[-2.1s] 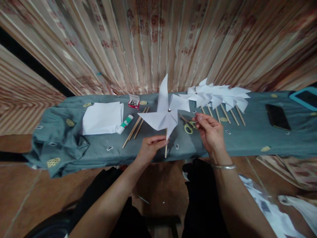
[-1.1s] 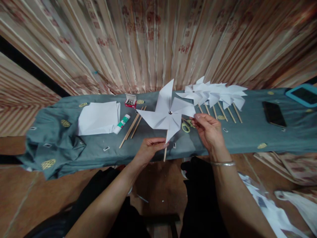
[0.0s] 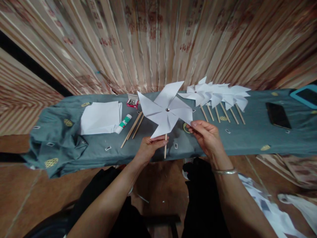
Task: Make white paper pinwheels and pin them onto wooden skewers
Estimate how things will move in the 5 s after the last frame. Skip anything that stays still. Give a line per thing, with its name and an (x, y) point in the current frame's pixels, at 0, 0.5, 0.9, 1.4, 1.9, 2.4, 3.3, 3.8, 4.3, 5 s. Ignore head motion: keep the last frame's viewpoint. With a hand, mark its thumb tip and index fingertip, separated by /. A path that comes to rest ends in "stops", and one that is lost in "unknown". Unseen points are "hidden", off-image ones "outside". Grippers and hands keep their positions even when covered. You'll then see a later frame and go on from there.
white paper pinwheel on a wooden skewer: (167, 110) (164, 107) (163, 107) (161, 105) (159, 101) (167, 110) (165, 108) (167, 112) (172, 116) (164, 111)
left hand: (169, 142)/(168, 138) (168, 139)/(166, 135) (167, 138)/(165, 134) (166, 136)/(165, 133) (167, 130)/(165, 127) (171, 139)/(171, 137) (170, 138)/(169, 136) (169, 141)/(168, 141) (171, 144)/(171, 144) (167, 140)/(166, 137)
right hand: (191, 123)/(191, 125) (177, 131)/(178, 133) (170, 134)/(171, 136) (162, 138)/(165, 140) (172, 131)/(173, 135) (189, 115)/(188, 116) (173, 124)/(174, 128) (199, 112)/(200, 110) (192, 116)/(191, 116) (182, 122)/(182, 122)

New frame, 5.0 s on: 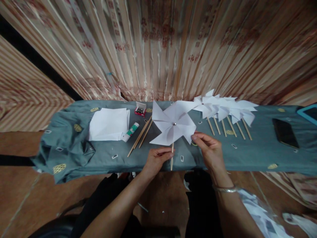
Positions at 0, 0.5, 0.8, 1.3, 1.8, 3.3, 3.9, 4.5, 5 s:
white paper pinwheel on a wooden skewer: (174, 124) (171, 122) (171, 121) (170, 121) (171, 122) (180, 124) (181, 126) (177, 123) (174, 122)
right hand: (191, 137)/(191, 136) (183, 141)/(184, 143) (180, 143)/(181, 145) (178, 144)/(179, 148) (177, 145)/(178, 149) (197, 136)/(193, 137) (207, 132)/(208, 131) (198, 135)/(200, 134) (191, 138)/(191, 139)

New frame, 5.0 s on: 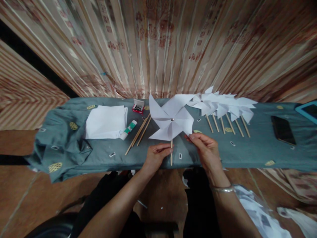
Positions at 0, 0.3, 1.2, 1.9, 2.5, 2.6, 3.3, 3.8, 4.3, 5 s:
white paper pinwheel on a wooden skewer: (172, 120) (172, 119) (171, 118) (172, 117) (170, 106) (168, 105) (169, 97) (198, 96) (204, 92) (195, 103)
left hand: (175, 149)/(173, 145) (174, 149)/(173, 145) (174, 149)/(173, 144) (175, 147)/(174, 144) (178, 138)/(175, 135) (178, 136)/(175, 133) (174, 136)/(169, 128) (173, 147)/(171, 139) (169, 148)/(167, 140) (167, 149)/(165, 140)
right hand: (189, 136)/(189, 137) (186, 138)/(185, 138) (175, 144)/(177, 148) (174, 144)/(177, 149) (173, 144)/(172, 144) (173, 143)/(172, 143) (173, 131)/(171, 136) (199, 127)/(200, 132) (207, 120)/(208, 125) (201, 126)/(203, 128)

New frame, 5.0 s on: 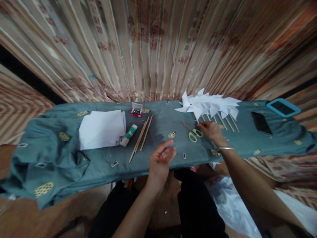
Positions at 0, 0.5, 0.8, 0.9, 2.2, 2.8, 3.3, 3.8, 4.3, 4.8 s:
square white paper sheet: (102, 129) (102, 129) (102, 129) (102, 129) (102, 129) (104, 131) (101, 127) (140, 123) (179, 126) (171, 143)
left hand: (177, 150)/(173, 142) (178, 149)/(173, 143) (178, 150)/(173, 143) (178, 151)/(174, 144) (162, 151)/(162, 153) (167, 159)/(168, 157) (170, 161)/(172, 155) (160, 152)/(157, 144) (170, 159)/(167, 140) (162, 156)/(165, 154)
right hand: (198, 125)/(200, 127) (198, 124)/(201, 127) (199, 125)/(203, 127) (195, 126)/(196, 127) (89, 154)/(96, 157) (112, 137)/(113, 139) (107, 125)/(112, 128) (154, 126)/(157, 125) (185, 145)/(179, 140) (185, 150)/(180, 144)

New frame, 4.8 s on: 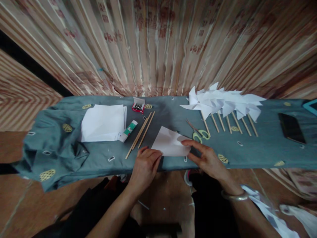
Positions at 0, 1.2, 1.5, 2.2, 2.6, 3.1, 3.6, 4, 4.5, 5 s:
square white paper sheet: (170, 143) (164, 140) (164, 140) (164, 139) (167, 138) (167, 140) (171, 141) (169, 142) (170, 140) (166, 144)
left hand: (159, 156)/(163, 154) (170, 168)/(171, 151) (170, 168)/(170, 151) (170, 169)/(170, 152) (164, 171)/(167, 155) (153, 175)/(157, 159) (155, 169)/(158, 152) (157, 162)/(157, 145) (160, 159)/(162, 146) (162, 158)/(171, 155)
right hand: (185, 152)/(180, 145) (173, 132)/(171, 132) (173, 133)/(171, 132) (169, 145)/(172, 133) (190, 138)/(192, 128) (194, 136)/(193, 127) (192, 138)/(190, 138) (181, 144)/(181, 138) (186, 144)/(182, 142) (176, 156)/(175, 150)

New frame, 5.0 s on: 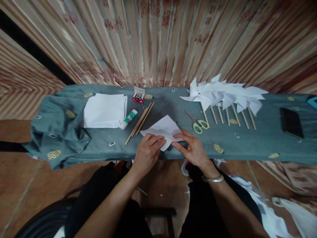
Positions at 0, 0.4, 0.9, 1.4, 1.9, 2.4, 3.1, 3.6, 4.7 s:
square white paper sheet: (163, 132) (167, 134) (164, 137) stops
left hand: (159, 144)/(167, 142) (149, 142)/(158, 141) (154, 148)/(160, 145) (155, 151)/(159, 149) (157, 151)/(163, 140) (168, 161)/(169, 145) (168, 159)/(169, 143) (168, 159)/(169, 142) (155, 162)/(158, 146)
right hand: (173, 143)/(172, 138) (183, 140)/(179, 138) (184, 142)/(174, 133) (182, 144)/(180, 146) (177, 139)/(179, 142) (177, 136)/(178, 139) (176, 133)/(177, 137) (176, 133)/(177, 137) (183, 138)/(188, 125)

